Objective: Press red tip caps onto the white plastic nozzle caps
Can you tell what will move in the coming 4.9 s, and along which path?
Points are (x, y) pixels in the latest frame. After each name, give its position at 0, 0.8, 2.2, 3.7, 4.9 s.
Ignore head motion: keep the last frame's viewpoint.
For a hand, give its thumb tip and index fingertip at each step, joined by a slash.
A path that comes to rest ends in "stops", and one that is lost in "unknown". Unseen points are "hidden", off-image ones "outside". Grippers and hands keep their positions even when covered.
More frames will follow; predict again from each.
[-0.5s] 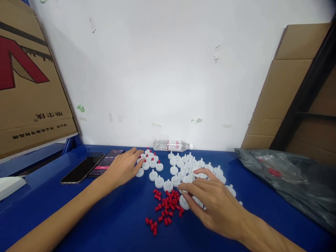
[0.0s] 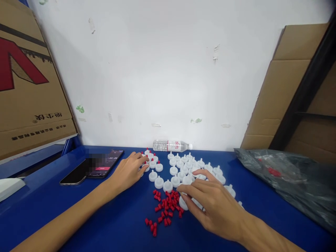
white nozzle cap: (145, 167) (183, 203) (184, 186) (145, 173) (144, 173)
left hand: (146, 164)/(148, 163) (169, 198)/(175, 197) (163, 191)/(169, 193) (150, 165)/(151, 166) (157, 174)/(167, 165)
right hand: (187, 194)/(179, 195) (176, 211)/(177, 201) (187, 189)/(183, 177) (186, 193)/(176, 192) (185, 193)/(175, 189)

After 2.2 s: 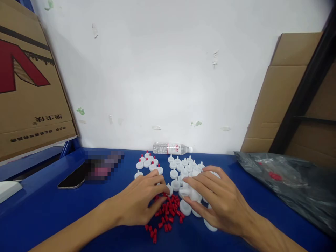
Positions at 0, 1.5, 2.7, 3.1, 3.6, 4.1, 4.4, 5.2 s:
white nozzle cap: (186, 190) (145, 177) stops
white nozzle cap: (159, 170) (159, 170) (160, 168) (182, 205) (181, 206) (185, 192) (184, 203) (129, 175)
left hand: (163, 196)/(169, 197) (150, 169)/(151, 169) (157, 177)/(167, 169) (176, 206)/(179, 202) (166, 195)/(159, 207) (165, 198)/(170, 192) (176, 211)/(182, 204) (129, 166)/(125, 173)
right hand: (188, 194)/(184, 181) (186, 198)/(177, 196) (186, 197)/(176, 193) (177, 209)/(176, 198) (176, 211)/(177, 198) (183, 197)/(181, 185) (179, 207)/(176, 192) (187, 196)/(179, 197)

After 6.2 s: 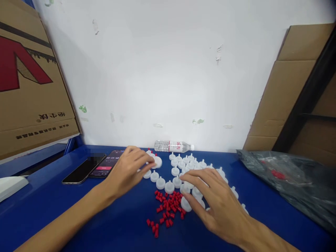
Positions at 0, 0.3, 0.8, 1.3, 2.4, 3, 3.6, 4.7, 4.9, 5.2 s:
white nozzle cap: (156, 162) (184, 208) (189, 186) (185, 190) (169, 178) stops
white nozzle cap: (153, 164) (153, 164) (153, 164) (153, 164) (153, 164) (155, 161) (185, 203) (188, 200) (185, 200) (161, 162)
left hand: (154, 164)/(154, 165) (177, 211)/(177, 211) (161, 183)/(157, 197) (171, 197)/(183, 190) (155, 165)/(160, 158) (155, 161)/(158, 158) (179, 198)/(175, 202) (174, 202)/(182, 195) (174, 195)/(181, 194) (157, 165)/(162, 163)
right hand: (187, 192)/(181, 180) (180, 211)/(178, 198) (190, 188)/(186, 178) (187, 192)/(180, 180) (189, 192)/(178, 175) (189, 192)/(178, 176) (178, 205)/(179, 201) (181, 206)/(179, 190) (178, 212)/(177, 186) (185, 197)/(178, 182)

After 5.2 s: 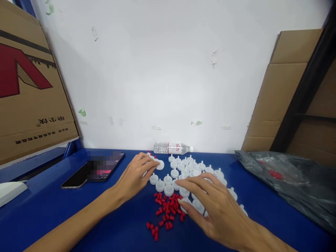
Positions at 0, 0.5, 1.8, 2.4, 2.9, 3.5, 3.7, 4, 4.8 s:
white nozzle cap: (160, 165) (163, 174) stops
white nozzle cap: (152, 163) (156, 162) (184, 205) (182, 203) (183, 211) (191, 183) (187, 190) (184, 201) (155, 161)
left hand: (157, 167)/(161, 165) (154, 164)/(159, 161) (176, 200)/(175, 196) (171, 193)/(165, 204) (175, 207)/(166, 216) (167, 195)/(165, 200) (169, 199)/(176, 195) (175, 197)/(182, 196) (153, 164)/(158, 164)
right hand: (184, 199)/(176, 184) (185, 198)/(175, 188) (180, 206)/(177, 197) (180, 204)/(176, 197) (177, 217)/(177, 207) (192, 185)/(189, 180) (187, 194)/(182, 188) (182, 205)/(182, 193) (187, 198)/(178, 194)

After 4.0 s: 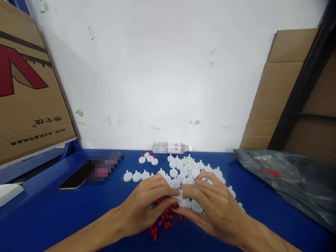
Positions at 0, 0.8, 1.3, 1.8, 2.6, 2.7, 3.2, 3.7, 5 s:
white nozzle cap: (183, 200) (154, 161) (154, 172) stops
white nozzle cap: (142, 160) (142, 160) (142, 160) (141, 161) (186, 211) (186, 211) (187, 201) (187, 201) (142, 163)
left hand: (174, 197)/(181, 195) (152, 164)/(156, 164) (142, 155)/(145, 158) (142, 153)/(143, 159) (178, 212)/(178, 206) (178, 207)/(176, 203) (158, 182)/(154, 195) (159, 191)/(169, 190) (144, 158)/(144, 160)
right hand: (181, 205)/(181, 193) (185, 198)/(177, 194) (185, 199)/(176, 196) (185, 200)/(175, 197) (176, 219)/(180, 213) (177, 216)/(181, 215) (182, 202)/(183, 199) (182, 200)/(183, 199) (185, 195)/(178, 194)

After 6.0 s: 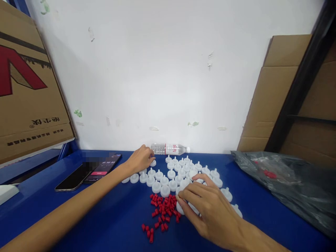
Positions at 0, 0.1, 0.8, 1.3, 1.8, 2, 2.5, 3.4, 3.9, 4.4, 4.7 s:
white nozzle cap: (153, 163) (153, 160) (183, 199) (183, 202) (187, 184) (184, 191) (183, 200) hidden hidden hidden hidden
left hand: (156, 156)/(155, 152) (155, 154)/(154, 153) (175, 195)/(179, 190) (167, 193)/(170, 198) (169, 186)/(160, 195) (165, 197)/(168, 199) (180, 197)/(183, 199) (145, 156)/(144, 159) (149, 157)/(153, 158) (152, 159)/(153, 163) (151, 153)/(153, 154)
right hand: (182, 198)/(180, 206) (183, 195)/(179, 201) (176, 203)/(179, 198) (177, 202)/(182, 205) (189, 183)/(186, 184) (185, 189)/(183, 190) (179, 204)/(174, 180) (182, 198)/(171, 186) stops

